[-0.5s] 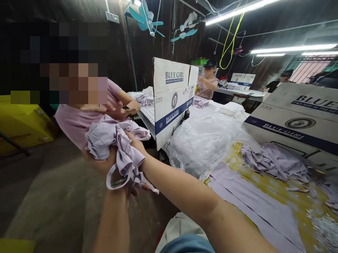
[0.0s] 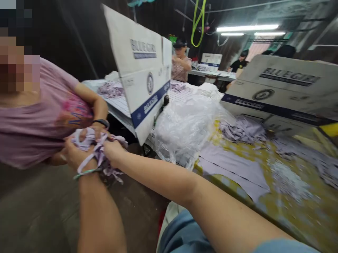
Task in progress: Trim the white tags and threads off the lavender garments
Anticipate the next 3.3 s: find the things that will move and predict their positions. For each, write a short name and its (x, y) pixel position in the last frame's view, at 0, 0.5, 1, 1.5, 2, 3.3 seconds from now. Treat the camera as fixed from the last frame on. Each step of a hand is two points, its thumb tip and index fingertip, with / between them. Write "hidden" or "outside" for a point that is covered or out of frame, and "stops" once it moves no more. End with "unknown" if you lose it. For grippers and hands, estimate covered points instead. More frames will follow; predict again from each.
lavender camisole: (233, 171) (233, 171) (223, 163) (222, 163) (220, 162) (230, 161)
lavender fabric strap: hidden (200, 173) (253, 208) (274, 226) outside (254, 180)
left hand: (92, 144)/(75, 139) (200, 150)/(201, 138) (266, 197)/(270, 188) (265, 199)/(269, 187) (265, 199)/(268, 189) (252, 179)/(253, 181)

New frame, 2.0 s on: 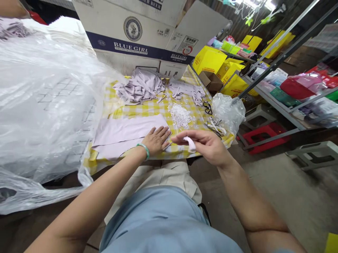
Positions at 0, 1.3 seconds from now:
lavender fabric strap: (190, 143) (151, 139)
left hand: (169, 143)/(171, 133) (149, 140)/(152, 140)
right hand: (187, 142)/(179, 136) (151, 138)/(150, 147)

